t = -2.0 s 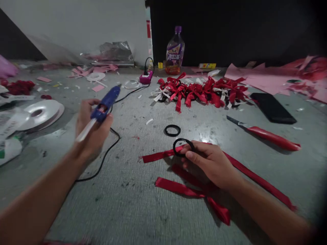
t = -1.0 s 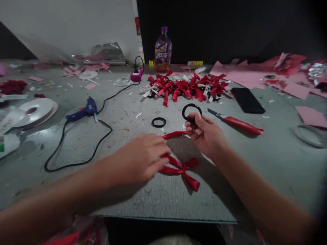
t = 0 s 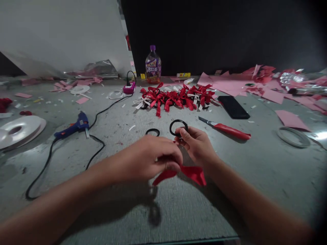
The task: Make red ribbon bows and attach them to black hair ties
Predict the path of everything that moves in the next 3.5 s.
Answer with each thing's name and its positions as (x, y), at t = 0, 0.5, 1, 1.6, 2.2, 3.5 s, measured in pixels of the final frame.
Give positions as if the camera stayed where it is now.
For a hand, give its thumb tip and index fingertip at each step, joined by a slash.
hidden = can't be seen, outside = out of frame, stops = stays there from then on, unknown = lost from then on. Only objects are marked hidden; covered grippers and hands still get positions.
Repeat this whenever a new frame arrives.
black hair tie: (179, 127) (176, 133) (176, 136) (175, 137) (170, 138) hidden
red ribbon bow: (179, 170) (179, 141) (179, 142) (177, 142) (176, 139) (173, 139)
left hand: (176, 166)/(179, 169) (168, 139)/(171, 140) (167, 137)/(169, 144) (163, 139)/(168, 143) (173, 141)/(169, 129) (169, 139)/(170, 137)
right hand: (180, 130)/(177, 132) (176, 141)/(172, 142) (176, 143)/(170, 144) (176, 144)/(173, 147) (174, 143)/(173, 149) (174, 136)/(170, 136)

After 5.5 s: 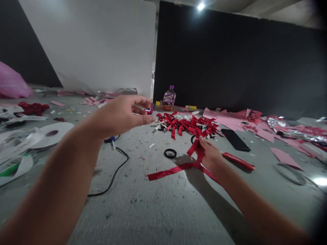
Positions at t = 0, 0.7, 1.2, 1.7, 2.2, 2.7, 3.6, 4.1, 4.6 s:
black hair tie: (170, 153) (170, 153) (170, 153) (171, 152) (191, 153) (197, 154) (202, 170) (209, 158) (197, 168)
left hand: (155, 120)/(154, 104) (145, 105)/(142, 88) (147, 106)/(147, 98) (167, 156)/(170, 155) (188, 158)/(188, 159) (195, 153)/(191, 158) (216, 188)/(209, 183) (209, 180)/(197, 178) (197, 163)/(197, 174)

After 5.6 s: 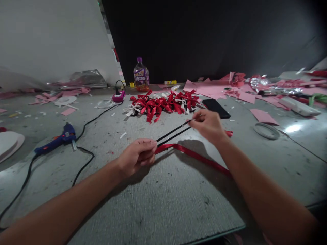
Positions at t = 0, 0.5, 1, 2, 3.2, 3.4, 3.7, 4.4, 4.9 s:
black hair tie: (173, 133) (165, 151) (163, 146) (162, 140) (147, 140) (146, 138) (155, 116) hidden hidden
red utility knife: (227, 133) (227, 133) (227, 133) (227, 133) (227, 133) (205, 127) (209, 114) (191, 84) (195, 83)
left hand: (158, 144)/(149, 155) (161, 148)/(161, 156) (156, 144)/(156, 154) (159, 139)/(161, 144) (149, 136)/(148, 138) (150, 134)/(147, 137) (153, 106)/(146, 120) (157, 85)/(142, 98) (157, 79)/(144, 95)
right hand: (186, 124)/(190, 122) (165, 149)/(164, 142) (167, 146)/(166, 139) (165, 138)/(171, 138) (193, 121)/(197, 121) (201, 127)/(209, 123) (205, 116)/(208, 116) (192, 99)/(178, 83) (196, 97)/(184, 81)

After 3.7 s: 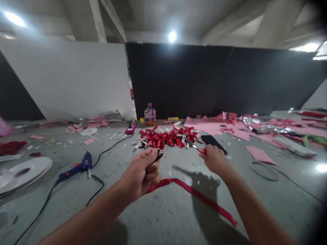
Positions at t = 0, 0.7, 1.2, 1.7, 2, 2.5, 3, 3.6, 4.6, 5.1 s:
black hair tie: (159, 155) hidden hidden hidden hidden hidden hidden hidden (165, 146) (164, 144)
red utility knife: (203, 151) (166, 133) (169, 134) (171, 134) (173, 135) (175, 138) (179, 138) (182, 138) (174, 141) (175, 138)
left hand: (158, 149)/(153, 158) (161, 137)/(152, 144) (161, 135)/(154, 143) (162, 134)/(157, 143) (163, 135)/(156, 145) (165, 138)/(155, 150) (166, 136)/(163, 149) (164, 137)/(163, 148) (175, 142)/(175, 152) (174, 142)/(175, 144)
right hand: (201, 152)/(204, 152) (181, 147)/(173, 137) (184, 146)/(177, 136) (186, 145)/(178, 136) (186, 145)/(179, 138) (186, 149)/(177, 140) (191, 149)/(182, 142) (192, 148)/(184, 139) (173, 145)/(170, 144) (173, 146)/(173, 144)

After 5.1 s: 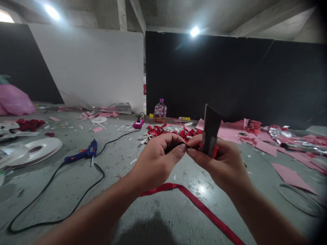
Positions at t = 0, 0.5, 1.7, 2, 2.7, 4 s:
black hair tie: (175, 146) (180, 143) (175, 141) (164, 136) (162, 137) (158, 134)
red utility knife: (209, 143) (211, 141) (210, 140) (192, 144) (192, 142) (204, 131)
left hand: (189, 146)/(189, 148) (185, 145)/(187, 146) (183, 140)/(184, 144) (177, 131)/(174, 139) (174, 133)/(178, 136) (171, 128)/(174, 127)
right hand: (187, 150)/(186, 148) (188, 149)/(185, 143) (189, 144)/(186, 140) (190, 147)/(187, 147) (188, 148)/(190, 143) (202, 138)/(202, 140)

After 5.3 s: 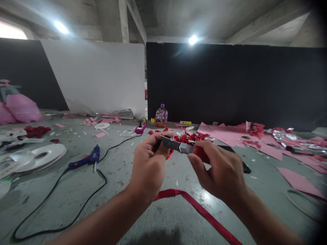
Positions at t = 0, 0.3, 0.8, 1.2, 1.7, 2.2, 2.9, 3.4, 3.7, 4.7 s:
black hair tie: (158, 144) (159, 148) (158, 145) (157, 149) (158, 146) (168, 161) (172, 150) (172, 151) (178, 148) (175, 152)
red utility knife: (197, 151) (196, 152) (200, 151) (195, 153) (197, 151) (199, 151) (204, 155) (208, 151) (200, 159) (196, 156)
left hand: (173, 141)/(172, 135) (174, 144)/(174, 140) (173, 142)/(174, 139) (171, 143)/(173, 139) (173, 143)/(173, 138) (183, 147)/(177, 150) (184, 147)/(187, 149) (184, 148)/(191, 147) (182, 150)/(187, 149) (181, 152)/(183, 159)
right hand: (190, 155)/(195, 154) (189, 156)/(195, 155) (190, 155)/(197, 154) (188, 156)/(193, 154) (190, 155)/(195, 154) (192, 156)/(196, 154) (185, 155)/(185, 160) (190, 152)/(188, 160) (190, 156)/(186, 153) (188, 156)/(186, 153)

